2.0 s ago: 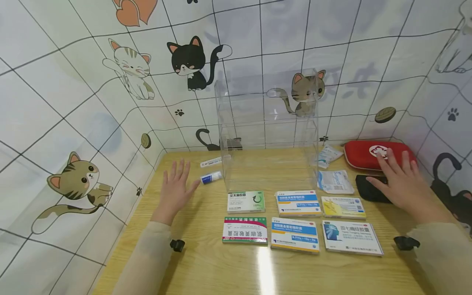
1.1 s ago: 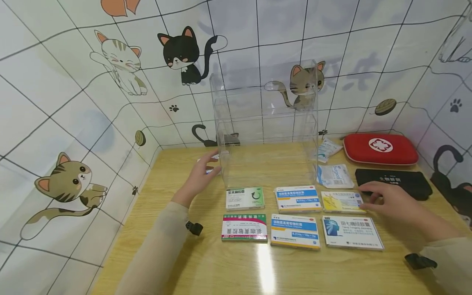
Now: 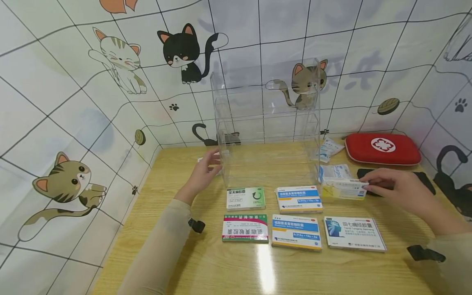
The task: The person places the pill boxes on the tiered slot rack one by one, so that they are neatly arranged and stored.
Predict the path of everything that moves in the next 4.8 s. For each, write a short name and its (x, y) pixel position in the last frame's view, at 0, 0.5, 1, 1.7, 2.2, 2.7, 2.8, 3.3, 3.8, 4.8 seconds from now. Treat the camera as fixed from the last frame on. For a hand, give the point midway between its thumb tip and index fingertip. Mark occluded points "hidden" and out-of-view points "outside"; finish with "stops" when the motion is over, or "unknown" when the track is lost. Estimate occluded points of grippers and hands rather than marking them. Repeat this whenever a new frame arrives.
yellow and white pill box: (344, 189) (309, 129) (268, 79) (241, 80) stops
white pill box with blue head picture: (355, 234) (355, 234) (355, 234) (355, 234) (355, 234) (355, 234) (355, 234) (354, 233) (359, 237) (318, 92)
right hand: (368, 186) (334, 126) (291, 75) (257, 72) (286, 129) (327, 186) (332, 197) (366, 227) (377, 231) (349, 86)

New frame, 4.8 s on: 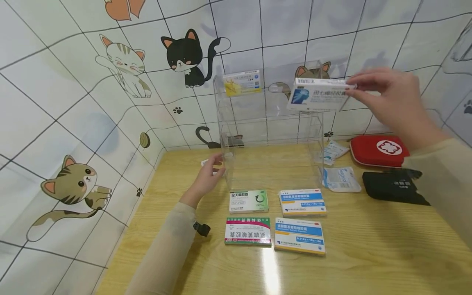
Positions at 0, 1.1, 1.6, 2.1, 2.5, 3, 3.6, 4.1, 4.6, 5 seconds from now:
white pill box with blue head picture: (319, 94) (292, 71) stops
blue, white and orange pill box: (302, 202) (302, 202) (302, 202) (302, 202) (302, 202) (303, 202) (308, 203) (299, 168) (266, 108) (253, 98)
right hand: (351, 88) (314, 55) (317, 80) (325, 158) (324, 191) (321, 198) (329, 193) (322, 162) (291, 101) (273, 91)

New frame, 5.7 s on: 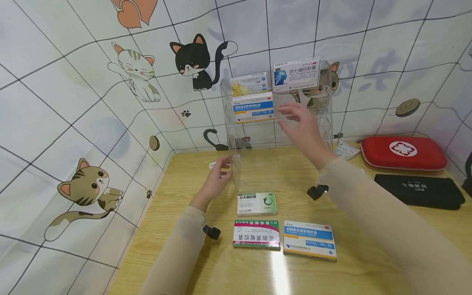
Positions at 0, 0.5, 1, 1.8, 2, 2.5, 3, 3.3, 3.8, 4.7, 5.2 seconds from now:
blue, white and orange pill box: (310, 240) (310, 240) (310, 240) (313, 234) (310, 215) (302, 132) (305, 77) (302, 85) (298, 99) stops
right hand: (281, 115) (308, 183) (322, 227) (333, 224) (335, 207) (331, 127) (335, 71) (327, 77) (322, 89) (285, 183) (275, 201)

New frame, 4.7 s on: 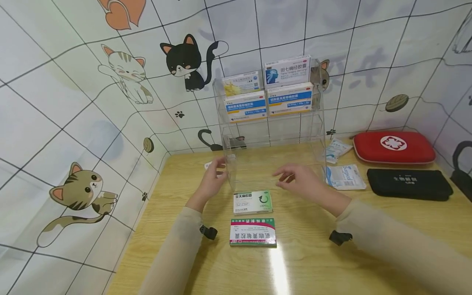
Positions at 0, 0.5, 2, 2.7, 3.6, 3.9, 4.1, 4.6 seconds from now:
green and white pill box: (252, 202) (252, 202) (252, 129) (247, 135) stops
pink, green and white pill box: (253, 232) (253, 232) (253, 232) (253, 232) (253, 232) (253, 232) (253, 232) (263, 209)
right hand: (279, 181) (270, 198) (275, 124) (267, 128) (271, 221) (271, 230) (272, 229) (285, 202)

